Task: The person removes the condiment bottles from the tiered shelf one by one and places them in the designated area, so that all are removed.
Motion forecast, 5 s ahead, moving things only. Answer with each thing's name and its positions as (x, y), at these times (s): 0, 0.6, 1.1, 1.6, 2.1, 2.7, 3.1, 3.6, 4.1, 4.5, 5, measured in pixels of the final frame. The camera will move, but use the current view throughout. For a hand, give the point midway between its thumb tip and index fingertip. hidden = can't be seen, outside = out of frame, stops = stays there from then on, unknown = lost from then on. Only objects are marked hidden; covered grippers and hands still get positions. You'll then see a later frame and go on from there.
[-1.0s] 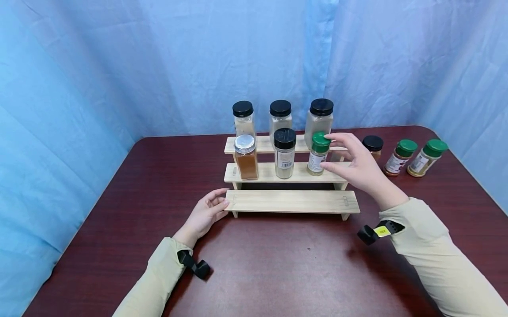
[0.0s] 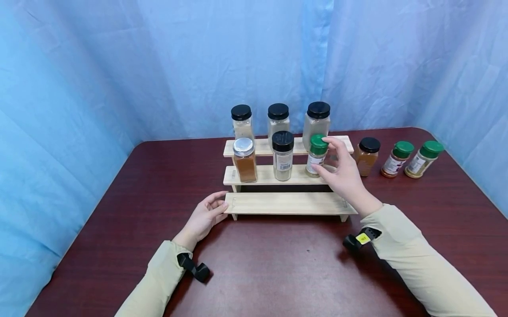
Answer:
small green-lidded spice bottle with white label: (316, 156) (316, 157) (323, 160) (335, 166) (353, 167) (378, 168) (376, 173) (373, 174) stops
right hand: (322, 152) (321, 152) (328, 155) (340, 162) (360, 164) (385, 163) (382, 166) (379, 166) (375, 168) stops

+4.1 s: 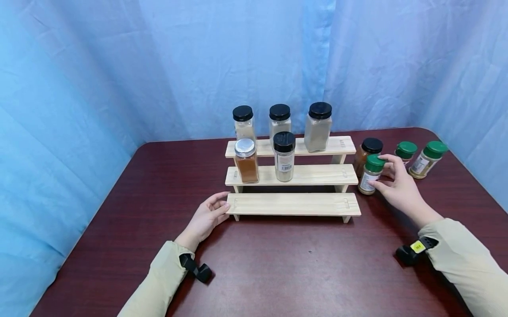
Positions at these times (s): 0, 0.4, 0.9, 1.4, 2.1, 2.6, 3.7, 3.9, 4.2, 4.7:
right hand: (378, 168) (377, 169) (378, 170) (378, 168) (384, 159) (362, 159) (306, 156) (301, 154) (295, 154) (292, 155)

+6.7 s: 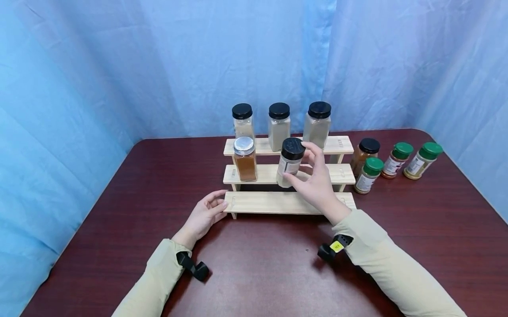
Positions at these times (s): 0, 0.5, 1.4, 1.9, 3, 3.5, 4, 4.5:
black-lidded shaker bottle with barcode label: (290, 163) (295, 173) (319, 193) (343, 196) (398, 192) (408, 183) (407, 178) (403, 175)
right hand: (296, 159) (302, 169) (327, 189) (351, 193) (406, 190) (417, 177) (415, 170) (412, 170)

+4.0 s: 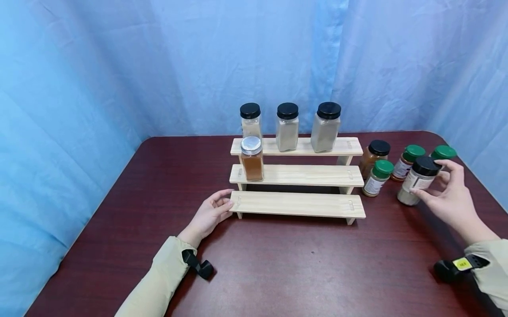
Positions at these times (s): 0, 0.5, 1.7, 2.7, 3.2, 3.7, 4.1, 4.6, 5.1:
right hand: (426, 174) (423, 173) (425, 170) (443, 164) (443, 159) (406, 168) (376, 171) (333, 176) (301, 175)

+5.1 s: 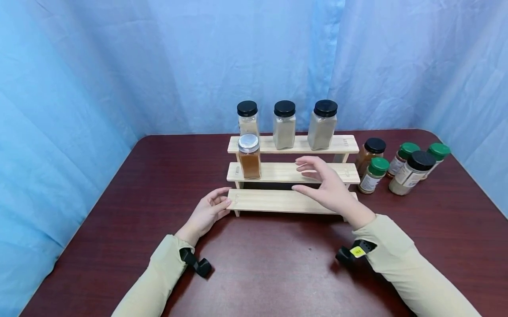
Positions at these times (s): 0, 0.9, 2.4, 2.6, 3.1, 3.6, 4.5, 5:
silver-lidded jar of orange-brown spice: (249, 157) (249, 157) (249, 157) (249, 157) (249, 158) (250, 159) (257, 164) (264, 170)
right hand: (299, 173) (265, 154) (256, 155) (257, 154) (257, 154) (258, 156) (265, 161) (272, 167)

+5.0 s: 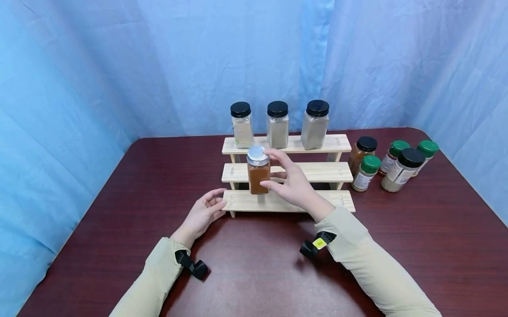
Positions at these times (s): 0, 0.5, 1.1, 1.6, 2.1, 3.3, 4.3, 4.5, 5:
silver-lidded jar of orange-brown spice: (259, 171) (271, 183) (289, 192) (317, 198) (352, 204) (438, 183) (429, 174) stops
right hand: (267, 167) (279, 180) (297, 190) (325, 198) (362, 203) (453, 177) (446, 168) stops

